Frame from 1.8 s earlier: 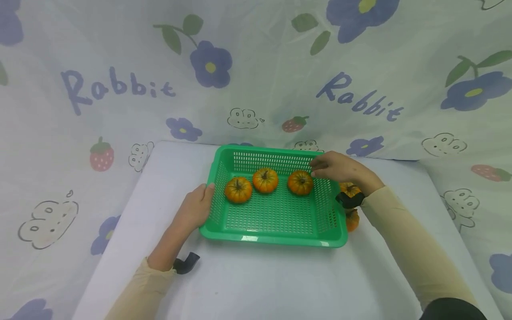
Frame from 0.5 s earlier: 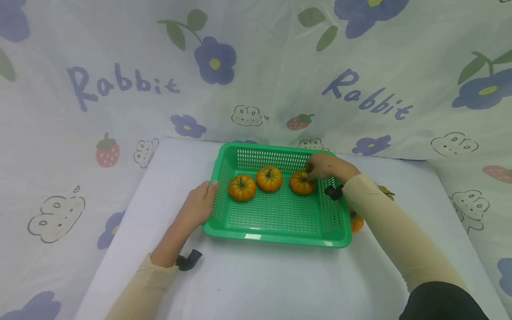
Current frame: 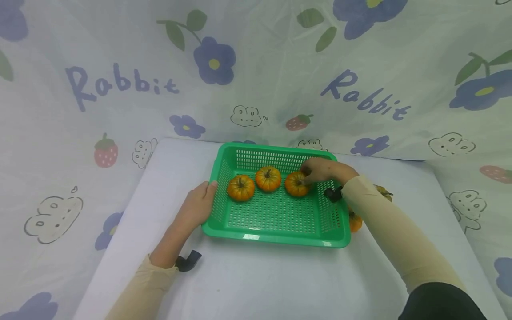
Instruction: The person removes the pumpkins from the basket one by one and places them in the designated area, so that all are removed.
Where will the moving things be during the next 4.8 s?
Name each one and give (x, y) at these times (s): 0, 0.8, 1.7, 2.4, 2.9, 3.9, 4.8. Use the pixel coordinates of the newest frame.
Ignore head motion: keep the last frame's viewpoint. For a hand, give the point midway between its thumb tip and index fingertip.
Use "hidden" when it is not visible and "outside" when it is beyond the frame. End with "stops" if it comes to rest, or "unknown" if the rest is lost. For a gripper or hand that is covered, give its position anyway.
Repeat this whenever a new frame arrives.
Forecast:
small orange pumpkin: (298, 185) (295, 187) (299, 185) (322, 189) (352, 194) (388, 217) (380, 221)
right hand: (297, 178) (294, 179) (298, 177) (324, 181) (357, 188) (395, 213) (387, 217)

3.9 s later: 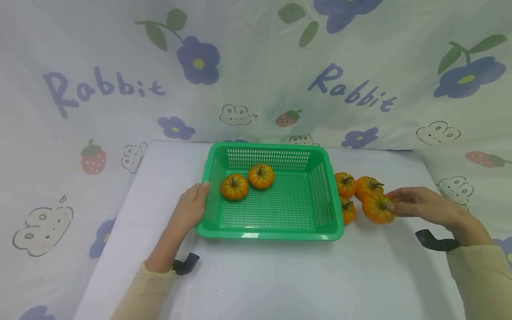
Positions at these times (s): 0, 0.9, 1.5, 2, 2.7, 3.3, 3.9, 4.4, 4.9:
small orange pumpkin: (378, 208) (372, 212) (365, 207) stops
right hand: (386, 203) (378, 208) (372, 202) (373, 203) (374, 204) (380, 198) (367, 183) (333, 165) (297, 159)

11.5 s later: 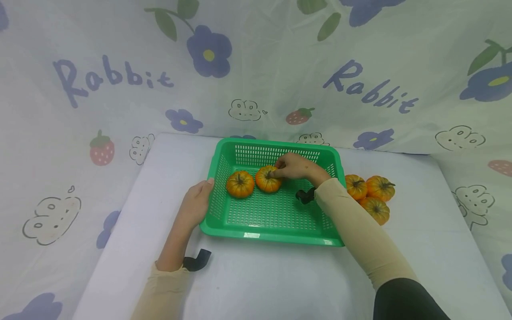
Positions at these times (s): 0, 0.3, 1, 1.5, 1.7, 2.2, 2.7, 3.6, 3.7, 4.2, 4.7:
small orange pumpkin: (269, 180) (268, 180) (268, 179) (268, 179) (268, 177) (274, 176) (291, 175) (363, 193) (369, 195) (405, 202) (413, 209)
right hand: (268, 175) (268, 175) (268, 176) (267, 174) (268, 171) (274, 168) (291, 168) (372, 186) (378, 189) (415, 199) (428, 208)

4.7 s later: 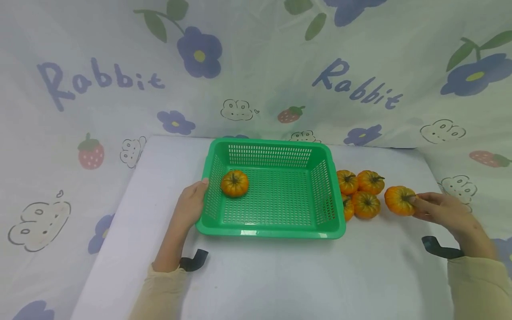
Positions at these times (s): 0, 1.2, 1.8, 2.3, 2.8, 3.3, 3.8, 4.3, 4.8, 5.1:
small orange pumpkin: (401, 201) (392, 205) stops
right hand: (416, 200) (405, 205) (404, 204) (404, 205) (410, 203) (414, 188) (373, 160) (301, 149) (260, 152) (245, 159)

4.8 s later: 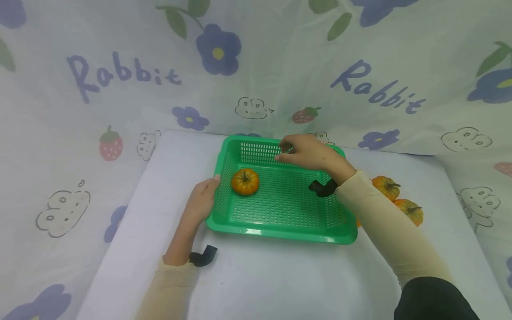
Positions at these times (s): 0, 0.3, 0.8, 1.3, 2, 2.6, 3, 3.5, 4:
right hand: (272, 153) (257, 158) (248, 164) (242, 170) (240, 175) stops

